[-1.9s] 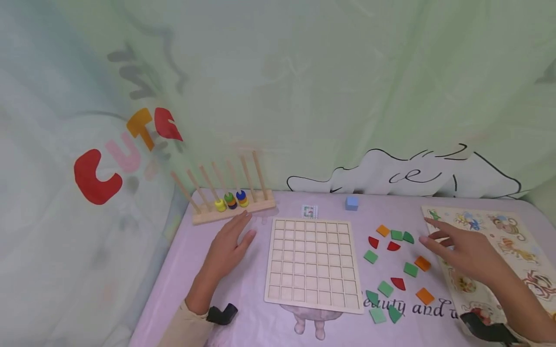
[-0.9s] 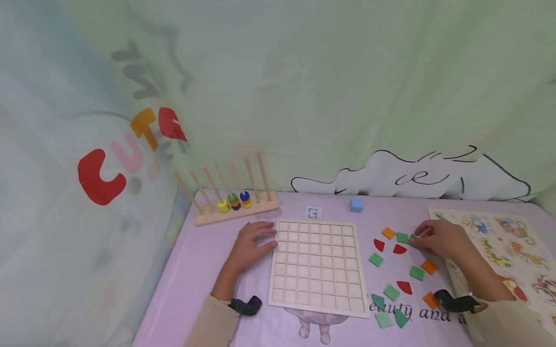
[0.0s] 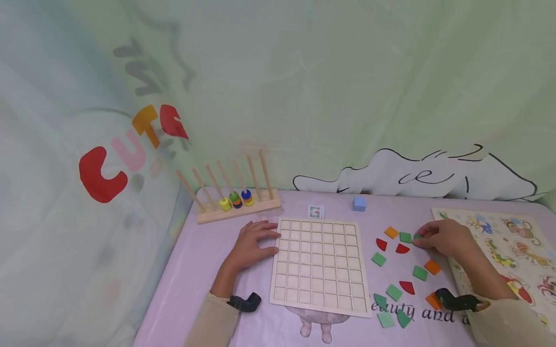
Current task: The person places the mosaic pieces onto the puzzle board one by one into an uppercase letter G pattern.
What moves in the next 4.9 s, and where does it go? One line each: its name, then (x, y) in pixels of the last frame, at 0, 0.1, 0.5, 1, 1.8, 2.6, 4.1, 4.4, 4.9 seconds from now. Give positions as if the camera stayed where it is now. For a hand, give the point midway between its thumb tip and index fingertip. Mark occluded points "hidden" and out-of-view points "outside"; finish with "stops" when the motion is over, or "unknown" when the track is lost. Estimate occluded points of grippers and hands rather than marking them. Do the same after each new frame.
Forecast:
green quarter-circle mosaic piece: (417, 237) (417, 237) (415, 238) (404, 237) (346, 235) (328, 236) stops
right hand: (430, 240) (430, 240) (430, 241) (416, 236) (358, 234) (341, 235) (348, 234) (375, 225) (407, 230)

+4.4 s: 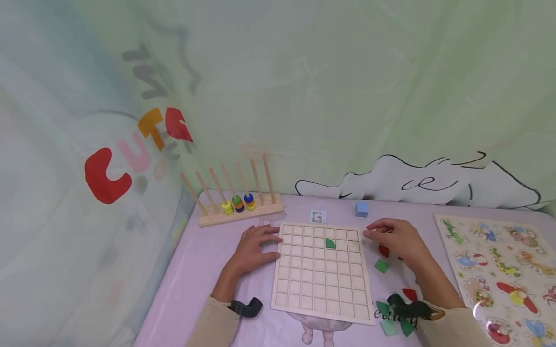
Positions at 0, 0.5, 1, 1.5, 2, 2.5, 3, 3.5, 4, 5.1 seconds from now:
orange square mosaic piece: (394, 238) (394, 238) (394, 238) (395, 239) (400, 241) (391, 236) (361, 236) (330, 236) (319, 240) (319, 242)
right hand: (378, 231) (410, 236) (408, 240) (409, 241) (411, 243) (403, 236) (374, 235) (345, 234) (334, 237) (333, 239)

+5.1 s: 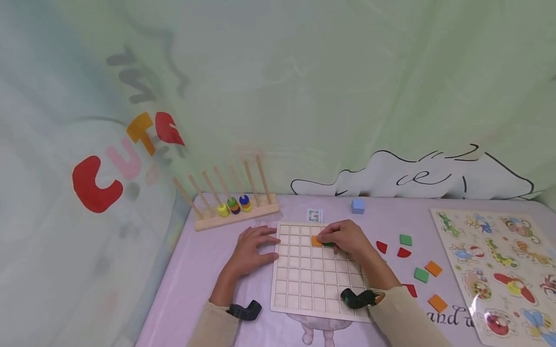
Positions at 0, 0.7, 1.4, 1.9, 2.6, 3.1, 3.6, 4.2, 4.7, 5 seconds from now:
green square mosaic piece: (406, 240) (406, 240) (406, 240) (406, 240) (406, 240) (406, 240) (404, 240) (403, 239) (382, 235) (359, 236)
right hand: (331, 237) (331, 237) (332, 237) (331, 237) (386, 233) (419, 237) (418, 239) (415, 240) (389, 234) (366, 236)

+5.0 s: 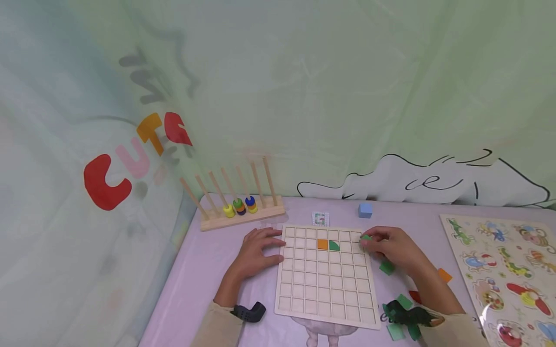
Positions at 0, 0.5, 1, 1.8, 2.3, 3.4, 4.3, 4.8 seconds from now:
green square mosaic piece: (366, 240) (331, 237) (314, 237) (310, 242) stops
right hand: (373, 241) (341, 237) (327, 234) (325, 240) (326, 241) (332, 241) (392, 267) (398, 294)

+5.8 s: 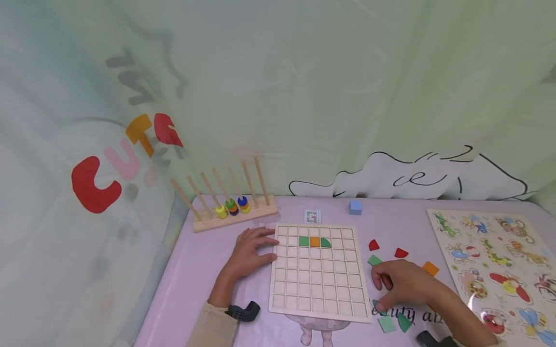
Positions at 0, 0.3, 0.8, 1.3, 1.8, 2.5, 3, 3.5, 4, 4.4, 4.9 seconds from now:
green quarter-circle mosaic piece: (380, 307) (379, 306) (378, 305) (379, 302) (377, 299) (378, 287) (380, 288) (373, 282) (336, 248) (303, 239) (292, 241)
right hand: (389, 296) (390, 294) (388, 295) (388, 289) (388, 296) (386, 287) (389, 289) (384, 280) (350, 248) (318, 237) (307, 238)

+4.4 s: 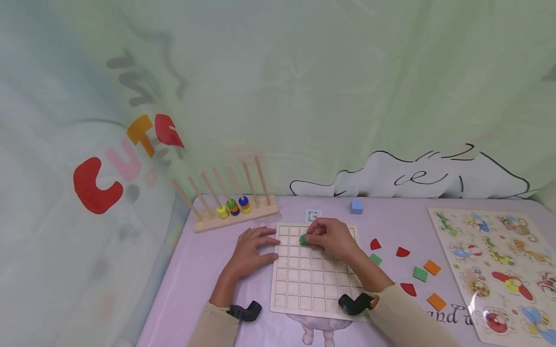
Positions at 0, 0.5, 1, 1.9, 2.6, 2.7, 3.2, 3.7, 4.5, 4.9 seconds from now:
green square mosaic piece: (375, 259) (375, 259) (375, 259) (375, 259) (372, 259) (372, 259) (330, 252) (298, 250) (294, 251) (293, 251)
right hand: (319, 236) (308, 238) (309, 239) (370, 249) (385, 260) (384, 260) (342, 253) (315, 247) (308, 249) (308, 250)

